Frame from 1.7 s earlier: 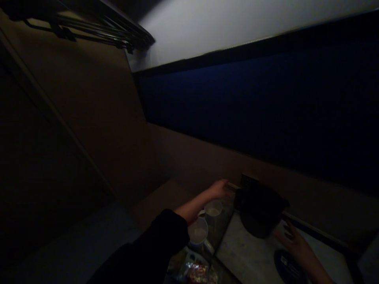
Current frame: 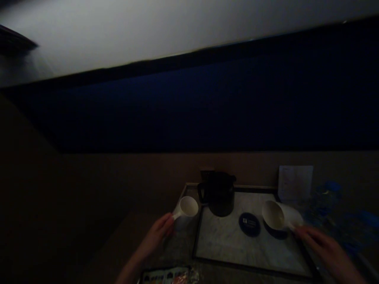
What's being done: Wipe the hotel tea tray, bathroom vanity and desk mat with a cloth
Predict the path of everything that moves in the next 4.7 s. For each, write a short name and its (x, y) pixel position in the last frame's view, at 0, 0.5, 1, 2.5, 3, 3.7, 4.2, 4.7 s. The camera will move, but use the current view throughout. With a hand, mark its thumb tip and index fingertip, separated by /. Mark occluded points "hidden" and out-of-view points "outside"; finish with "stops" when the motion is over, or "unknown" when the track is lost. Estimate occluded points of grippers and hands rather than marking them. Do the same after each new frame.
white mug: (187, 211) (245, 216) (247, 212) (254, 218) stops
water bottle with blue cap: (320, 203) (320, 203) (320, 203) (320, 203) (320, 203) (320, 203) (314, 194) (248, 176)
water bottle with blue cap: (357, 233) (357, 233) (357, 233) (357, 233) (357, 233) (357, 233) (350, 223) (314, 204)
left hand: (176, 218)/(174, 226) (250, 241)/(248, 240) (253, 245)/(251, 245) (242, 244)/(240, 231) outside (331, 184)/(322, 170) (325, 191)/(317, 177) (257, 172)/(255, 161)
right hand: (299, 232)/(293, 235) (294, 238)/(284, 235) (285, 244)/(279, 237) unknown

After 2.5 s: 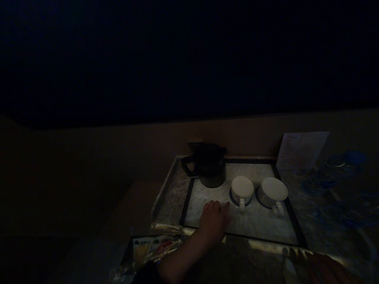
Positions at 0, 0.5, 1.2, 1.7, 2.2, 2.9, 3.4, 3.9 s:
water bottle with blue cap: (332, 174) (332, 174) (332, 174) (321, 169) (238, 149) (239, 158) stops
water bottle with blue cap: (358, 211) (358, 211) (358, 211) (357, 201) (316, 180) (272, 158) (270, 161) (270, 161)
stirrers in clear plastic wrap: (151, 257) (151, 257) hidden hidden hidden hidden (155, 262) (166, 235)
left hand: (227, 216)/(227, 203) outside (353, 160)/(344, 140) (337, 166)/(330, 148) (249, 145)/(249, 130) (241, 158)/(232, 131) (125, 251)/(131, 253) (137, 237)/(132, 237)

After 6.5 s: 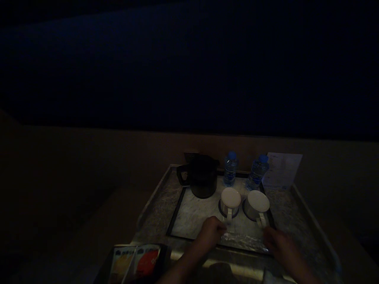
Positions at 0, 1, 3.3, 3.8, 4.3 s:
stirrers in clear plastic wrap: (244, 233) (244, 241) stops
black box of tea sachets: (135, 263) (135, 263) (153, 239) (199, 218) (202, 221)
light cleaning cloth: (274, 278) (274, 278) hidden hidden outside
left hand: (222, 234)/(227, 232) (228, 240)/(230, 232) (144, 262)/(154, 223) (191, 232)/(199, 206) (194, 240)/(202, 210)
right hand: (267, 239)/(261, 238) (265, 234)/(271, 241) unknown

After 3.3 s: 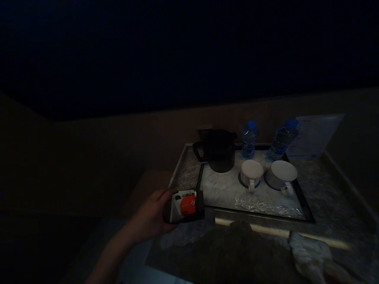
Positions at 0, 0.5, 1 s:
black box of tea sachets: (181, 206) (220, 187) (224, 191)
left hand: (177, 223)/(178, 193) (213, 199)/(218, 177) (217, 205)/(221, 181)

